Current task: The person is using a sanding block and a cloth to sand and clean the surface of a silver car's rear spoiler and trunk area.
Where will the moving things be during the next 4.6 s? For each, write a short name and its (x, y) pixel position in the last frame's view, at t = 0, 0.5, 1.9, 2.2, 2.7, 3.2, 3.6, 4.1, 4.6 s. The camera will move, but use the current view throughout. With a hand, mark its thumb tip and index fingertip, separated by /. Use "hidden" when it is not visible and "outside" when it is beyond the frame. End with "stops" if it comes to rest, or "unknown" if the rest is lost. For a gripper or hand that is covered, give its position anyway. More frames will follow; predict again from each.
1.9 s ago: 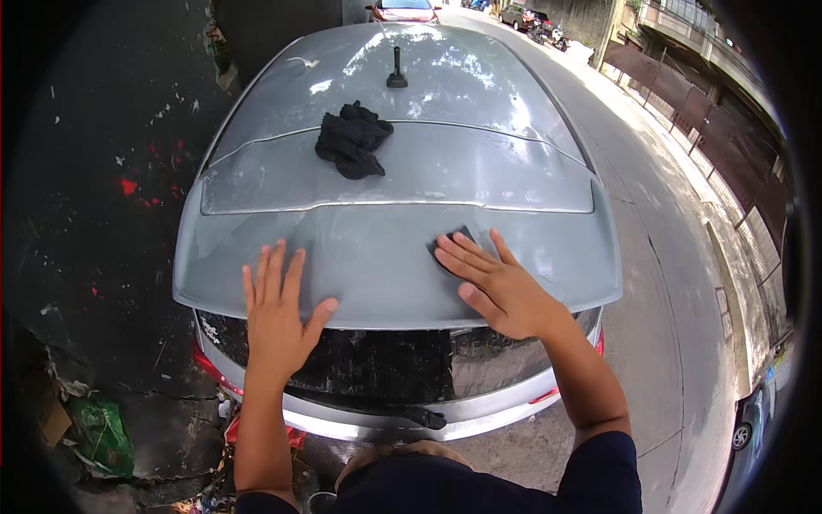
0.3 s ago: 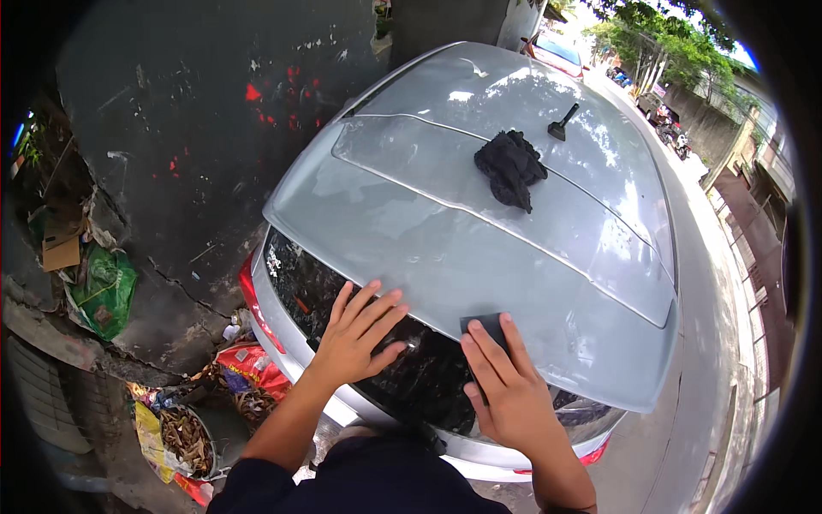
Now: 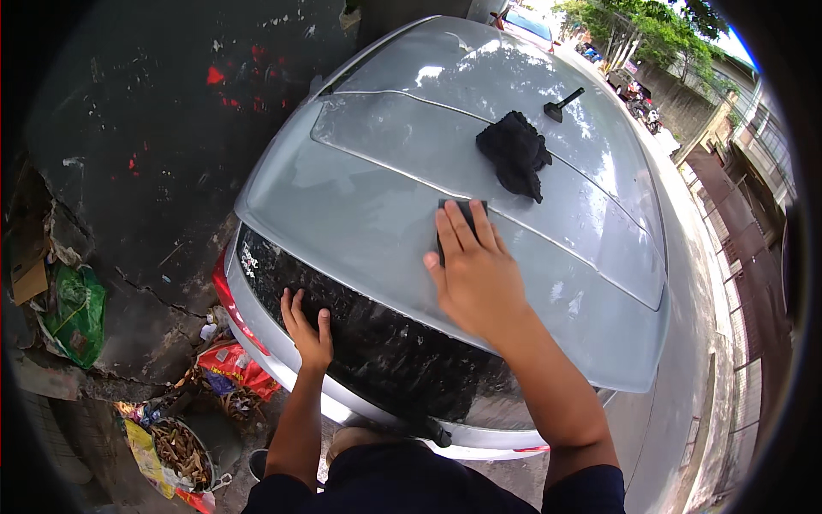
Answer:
dark gray sandpaper: (461, 226) (450, 268) (452, 263) (456, 247) (445, 268) (465, 223) (455, 303) (461, 301) (454, 293)
right hand: (427, 275)/(439, 228) (423, 300)/(444, 252) (433, 290)/(446, 239) (433, 282)/(447, 234) (422, 313)/(438, 259) (440, 279)/(451, 227) (459, 360)/(435, 312) (462, 361)/(423, 319) (463, 352)/(422, 308)

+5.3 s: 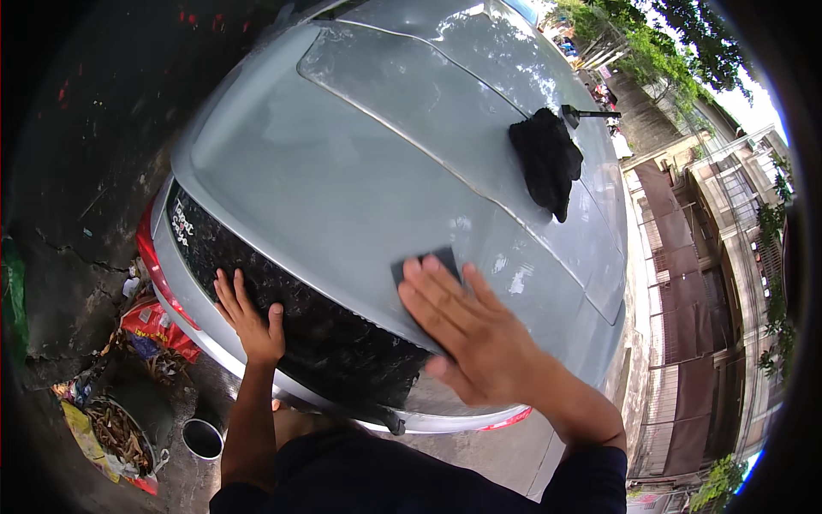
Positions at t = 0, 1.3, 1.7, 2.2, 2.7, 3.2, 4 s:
dark gray sandpaper: (428, 283) (424, 197) (435, 214) (466, 312) (494, 221) (484, 202) (463, 173)
right hand: (426, 366)/(412, 293) (460, 260)/(427, 201) (480, 270)/(436, 218) (494, 304)/(527, 296) (484, 230)/(493, 197) (474, 195)/(486, 180) (456, 177)/(468, 172)

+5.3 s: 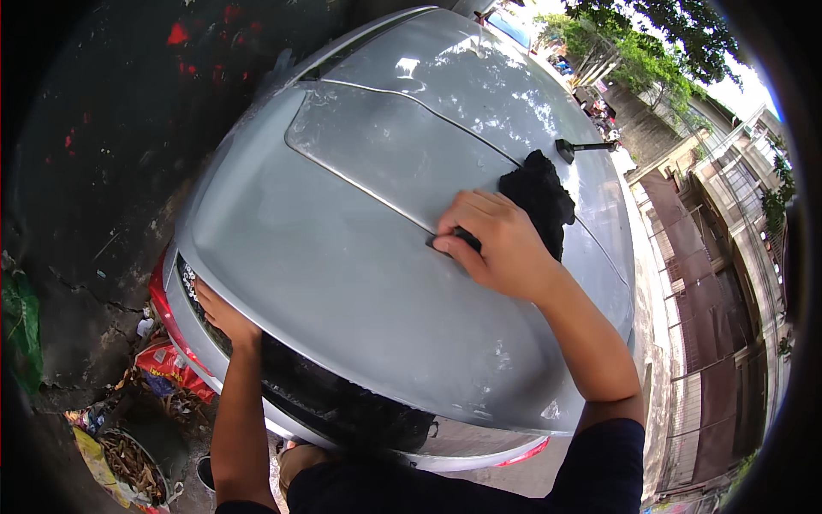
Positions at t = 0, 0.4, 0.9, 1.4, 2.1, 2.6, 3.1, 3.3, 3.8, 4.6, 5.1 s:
dark gray sandpaper: (456, 239) (436, 226) (464, 252) (443, 229) (405, 194) (379, 190) (407, 202) (378, 187) (419, 212) (392, 197) (375, 179)
right hand: (438, 241)/(450, 232) (433, 238)/(445, 230) (450, 254)/(460, 244) (440, 239)/(451, 229) (389, 202)/(398, 191) (377, 200)/(384, 189) (388, 201)/(397, 192) (369, 196)/(378, 185) (396, 210)/(405, 200) (380, 203)/(391, 192) (369, 190)/(381, 179)

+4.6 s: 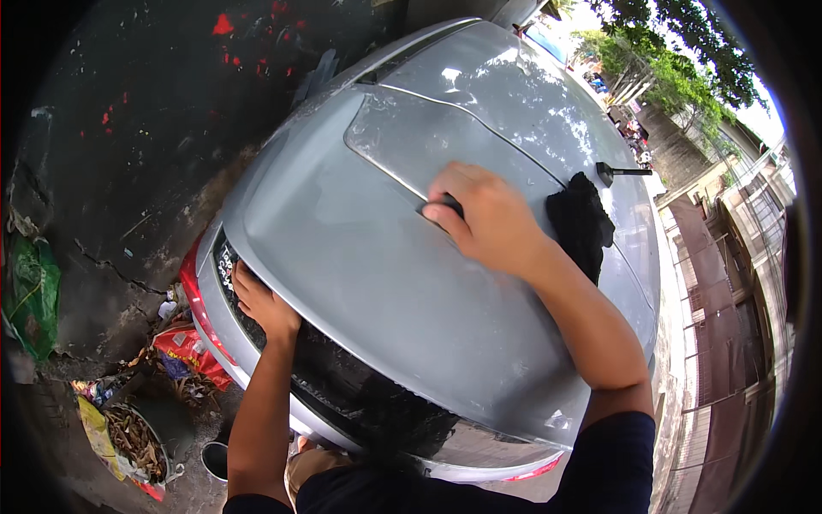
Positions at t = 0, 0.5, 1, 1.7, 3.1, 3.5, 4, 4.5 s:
dark gray sandpaper: (442, 207) (426, 188) (551, 378) (565, 460) (549, 458) (578, 415) (461, 319) (388, 308)
black cloth: (581, 224) (581, 224) (581, 224) (568, 226) (355, 181) (570, 258) stops
left hand: (275, 265)/(239, 260) (273, 265)/(239, 260) (256, 253)/(228, 251) (560, 268)/(562, 238) (394, 193)/(368, 172) (585, 288)/(611, 224) (299, 317)/(278, 301) (322, 339)/(286, 309)
right hand: (430, 212)/(441, 202) (420, 198)/(433, 189) (530, 379)/(556, 362) (566, 454)/(580, 445) (547, 458)/(559, 452) (572, 427)/(595, 406) (454, 364)/(447, 312) (410, 378)/(376, 320)

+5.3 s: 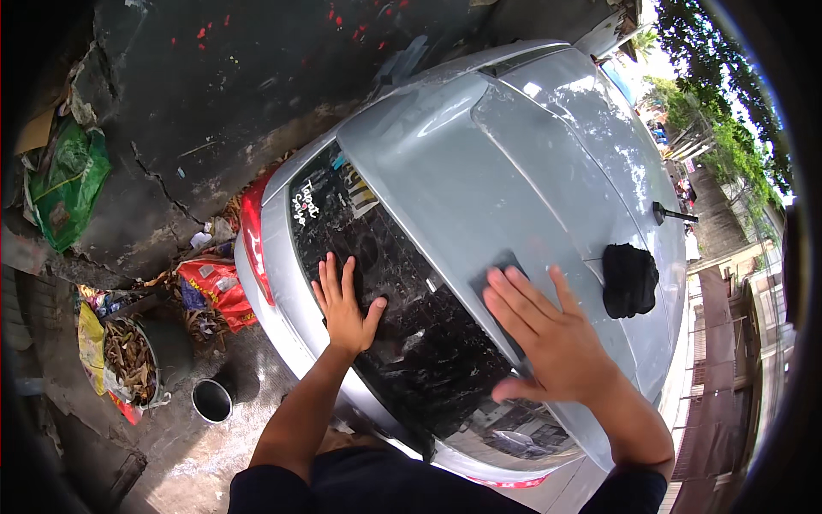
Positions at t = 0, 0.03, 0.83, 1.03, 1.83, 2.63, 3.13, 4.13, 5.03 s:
dark gray sandpaper: (501, 293) (521, 311) (504, 258) (544, 301) (513, 431) (501, 272) (458, 210) (526, 337) (435, 207)
left hand: (392, 296)/(356, 256) (392, 297)/(356, 256) (388, 290)/(355, 250) (373, 277)/(355, 251) (477, 404)/(488, 381) (385, 296)/(357, 265) (390, 298)/(362, 266) (393, 302)/(362, 269) unknown
right hand: (476, 379)/(487, 278) (490, 399)/(503, 301) (546, 292)/(540, 258) (576, 313)/(579, 289) (532, 449)/(537, 404) (497, 344)/(490, 285) (449, 291)/(440, 226) (510, 403)/(505, 342) (430, 265)/(413, 201)

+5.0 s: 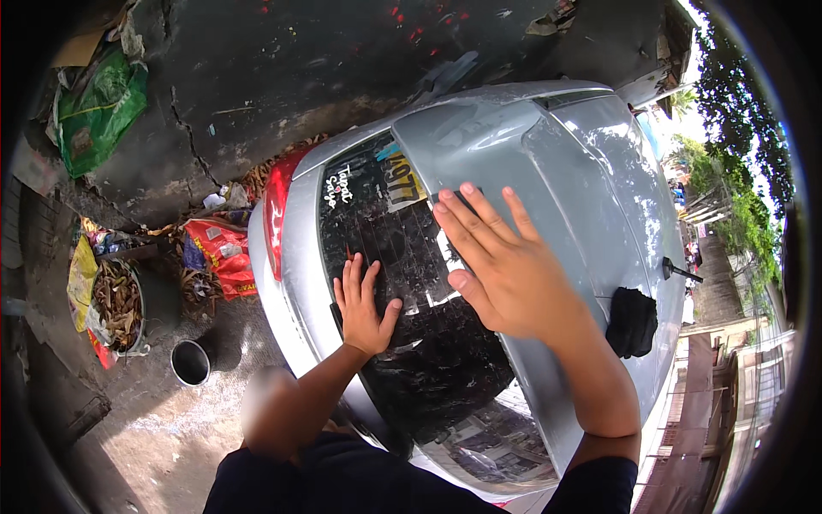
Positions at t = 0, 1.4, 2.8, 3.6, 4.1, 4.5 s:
dark gray sandpaper: (465, 211) (463, 189) (458, 151) (500, 237) (500, 245) (492, 246)
right hand: (451, 265)/(445, 201) (448, 192)/(459, 172) (440, 163)/(458, 158) (470, 228)/(495, 224) (472, 246)/(498, 244) (474, 261)/(500, 257)

